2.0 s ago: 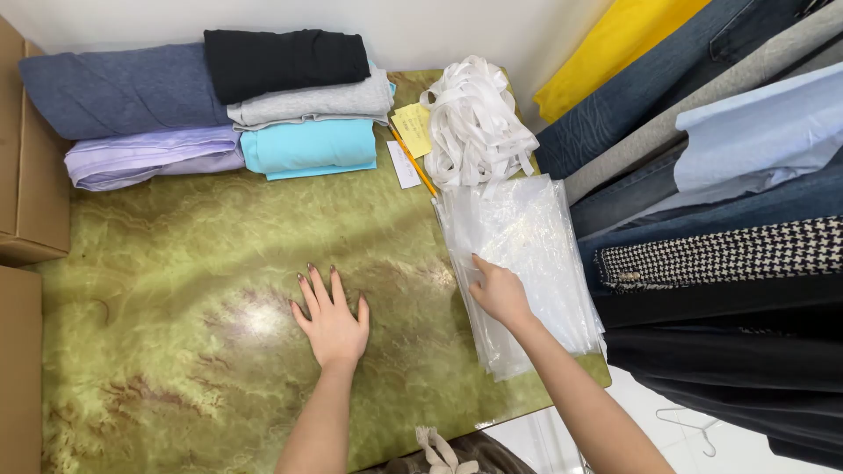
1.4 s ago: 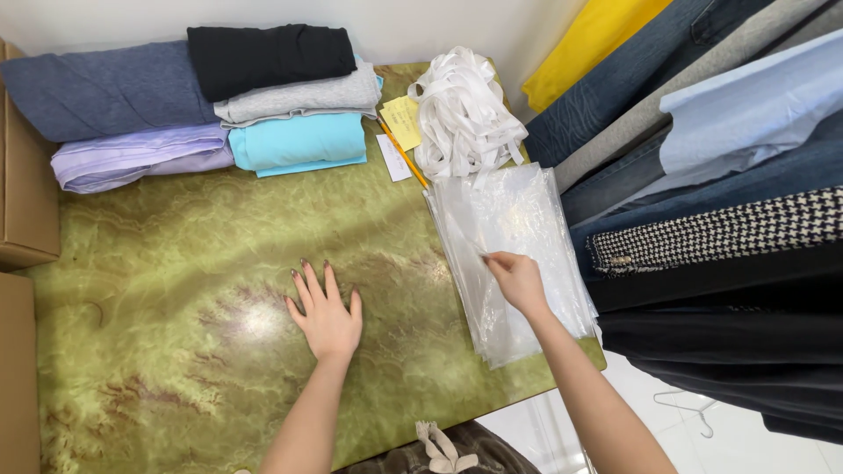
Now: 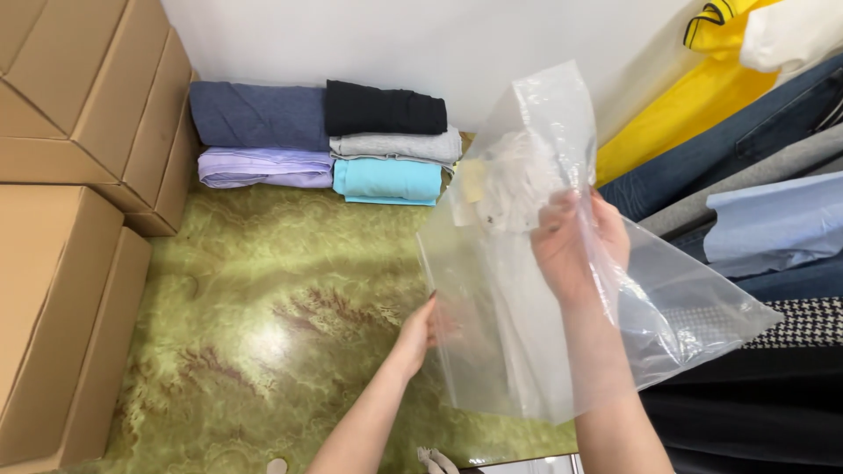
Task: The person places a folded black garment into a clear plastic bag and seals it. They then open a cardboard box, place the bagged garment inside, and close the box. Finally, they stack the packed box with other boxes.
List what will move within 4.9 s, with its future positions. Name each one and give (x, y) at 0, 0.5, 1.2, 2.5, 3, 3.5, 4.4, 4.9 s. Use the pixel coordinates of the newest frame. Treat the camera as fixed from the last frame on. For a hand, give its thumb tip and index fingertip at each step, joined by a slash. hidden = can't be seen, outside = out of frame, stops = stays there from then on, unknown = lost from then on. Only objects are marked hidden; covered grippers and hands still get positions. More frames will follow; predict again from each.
clear plastic zip bag: (560, 276) (442, 288) (444, 288) (449, 288) (437, 288) (428, 279) stops
left hand: (435, 295)/(447, 302) (361, 288)/(365, 294) (364, 293)/(372, 296) (372, 311)/(376, 301) (357, 317)/(356, 283) (359, 313)/(356, 281) (343, 267)/(346, 259) (366, 208)/(367, 161)
right hand: (591, 196)/(587, 190) (560, 240)/(555, 232) (367, 310)/(372, 294) (377, 308)/(388, 312) (398, 290)/(399, 300) (403, 282)/(403, 297) (396, 277)/(395, 288) (394, 274)/(394, 284)

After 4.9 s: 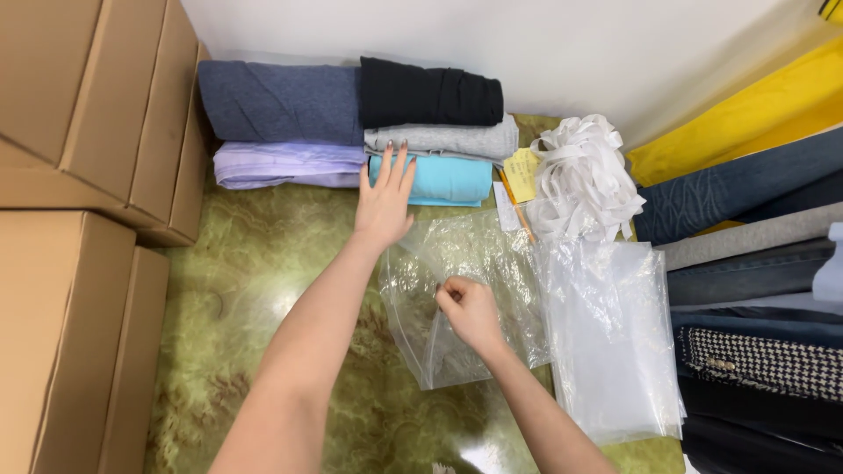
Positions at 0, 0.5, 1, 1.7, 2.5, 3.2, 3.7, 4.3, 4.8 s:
folded black garment: (431, 95) (431, 95) (431, 95) (437, 94) (440, 82) (271, 331) (284, 352) (311, 365) (351, 367)
left hand: (409, 216)/(413, 161) (404, 191)/(416, 161) (424, 195)/(425, 161) (417, 119)/(422, 81) (419, 95)/(429, 78) (278, 353)/(268, 337) (314, 342)/(269, 292) (346, 362)/(318, 329) (373, 353)/(335, 325)
right hand: (442, 294)/(442, 305) (443, 291)/(446, 302) (445, 290)/(448, 304) (448, 290)/(446, 301) (450, 284)/(449, 296) (436, 298)/(434, 304) (429, 298)/(430, 305) (425, 302)/(430, 306) (428, 306)/(431, 311)

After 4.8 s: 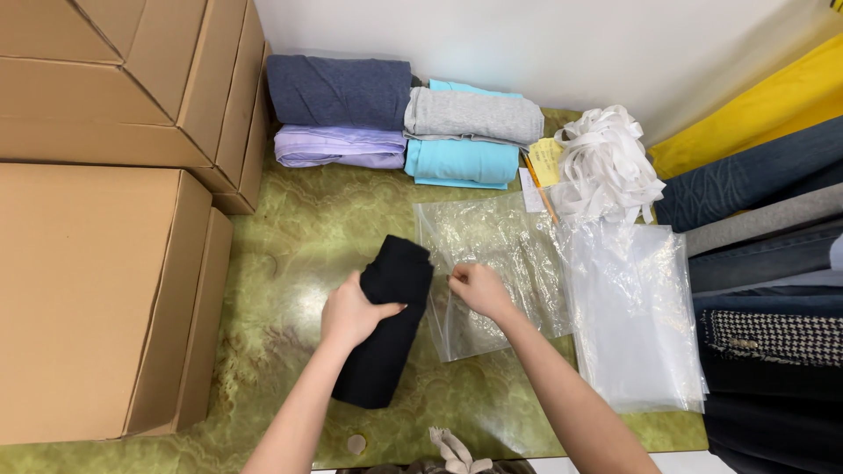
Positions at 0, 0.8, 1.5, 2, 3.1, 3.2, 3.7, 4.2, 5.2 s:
clear plastic zip bag: (503, 274) (490, 291) (482, 277) (480, 286) (471, 296) (467, 301) (461, 299) (464, 292) (455, 283)
folded black garment: (385, 321) (421, 305) (431, 290) (449, 293) (539, 264) (534, 254) stops
left hand: (403, 312)/(370, 288) (444, 286)/(424, 259) (439, 299)/(399, 294) (451, 294)/(434, 298) (507, 268)/(502, 259) (466, 277)/(470, 263) (355, 269)/(353, 272) (364, 240)/(367, 246) (369, 242)/(369, 244)
right hand: (451, 283)/(454, 289) (425, 322)/(429, 328) (433, 364)/(451, 363) (442, 371)/(457, 382) (446, 402)/(453, 410) (436, 395)/(439, 407) (398, 388)/(408, 401) (401, 234)/(401, 227) (363, 218)/(366, 216)

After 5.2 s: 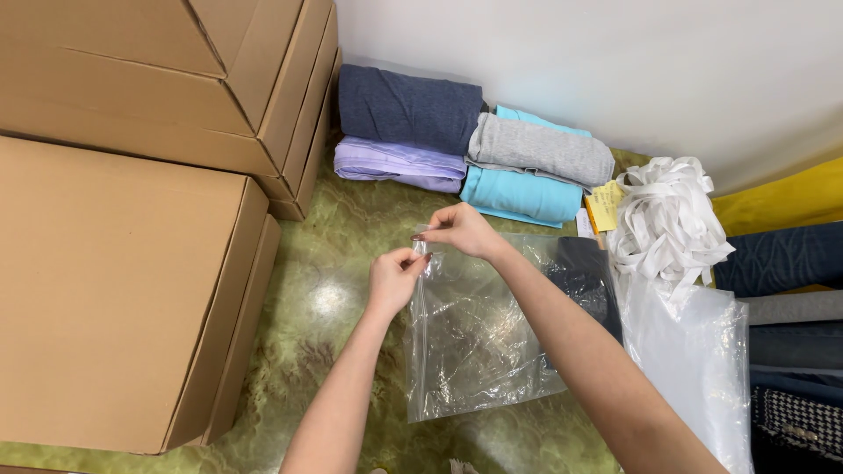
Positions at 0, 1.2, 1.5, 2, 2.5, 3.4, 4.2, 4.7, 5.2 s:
clear plastic zip bag: (511, 320) (505, 314) (505, 310) (505, 307) (503, 306) (502, 299) (504, 309) (513, 305) (577, 304)
left hand: (425, 263)/(425, 266) (417, 284)/(418, 290) (415, 292)/(417, 300) (416, 305)/(415, 316) (416, 336)/(418, 343) (404, 375)/(403, 388) (406, 330)/(409, 340) (432, 336)/(428, 355) (596, 321)/(584, 328)
right hand: (424, 239)/(427, 237) (421, 236)/(426, 234) (418, 233)/(424, 232) (418, 231)/(426, 230) (421, 227)/(429, 227) (417, 222)/(425, 222) (492, 310)/(506, 276) (479, 328)/(491, 298) (647, 335)/(604, 320)

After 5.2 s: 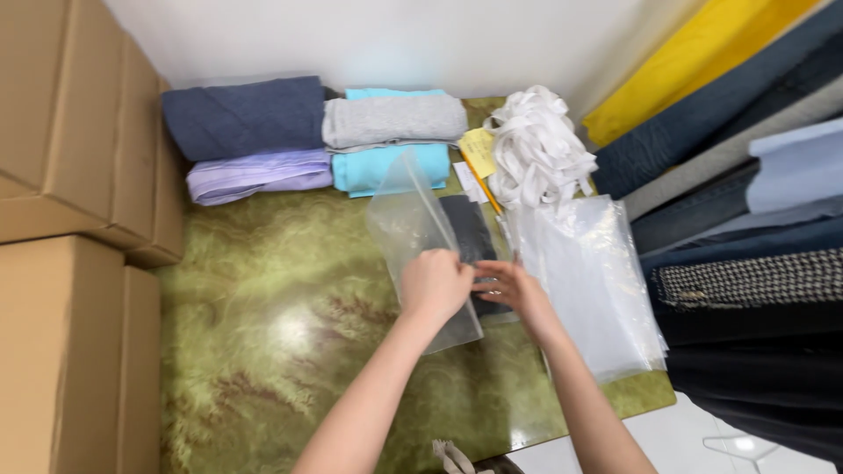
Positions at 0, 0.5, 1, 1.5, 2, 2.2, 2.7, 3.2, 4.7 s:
clear plastic zip bag: (441, 257) (462, 252) (457, 258) (456, 279) (459, 291) (459, 291) (449, 301) (449, 302) (449, 309)
folded black garment: (468, 250) (468, 250) (468, 250) (457, 277) (457, 289) stops
left hand: (460, 267)/(456, 277) (517, 270)/(509, 273) (422, 197)/(408, 173) (386, 268)/(390, 270) (387, 304)/(395, 310) (379, 303)/(387, 310) (369, 311)/(372, 316) (451, 289)/(443, 255) (441, 284)/(428, 249)
right hand: (511, 264)/(479, 262) (514, 301)/(515, 282) (513, 302)/(514, 306) (523, 288)/(524, 292) (533, 263)/(561, 251) (539, 319)/(538, 327) (522, 338)/(524, 351) (464, 295)/(485, 259) (477, 298)/(502, 267)

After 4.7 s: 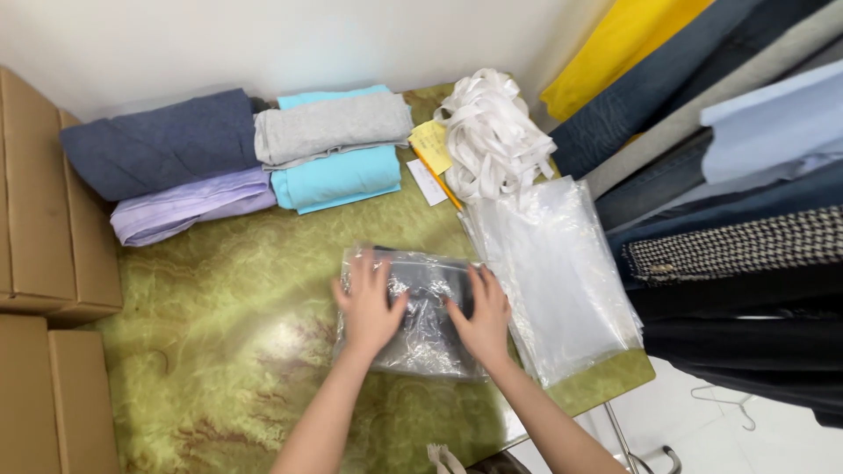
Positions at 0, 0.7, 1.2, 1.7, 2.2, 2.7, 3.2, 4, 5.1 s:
clear plastic zip bag: (421, 313) (413, 312) (482, 280) (545, 278) (554, 280) (561, 276) (561, 276) hidden hidden
folded black garment: (421, 290) (416, 293) (486, 262) (549, 258) (548, 264) (553, 270) (553, 270) hidden hidden
left hand: (406, 292)/(389, 258) (366, 297)/(354, 299) (429, 277)/(427, 284) (504, 296)/(468, 274) (514, 307)/(494, 272) (361, 363)/(335, 338) outside unknown
right hand: (446, 302)/(468, 266) (478, 313)/(492, 303) (577, 281)/(580, 251) (606, 259)/(636, 227) (560, 268)/(568, 244) (395, 327)/(391, 295) outside/(116, 455) unknown

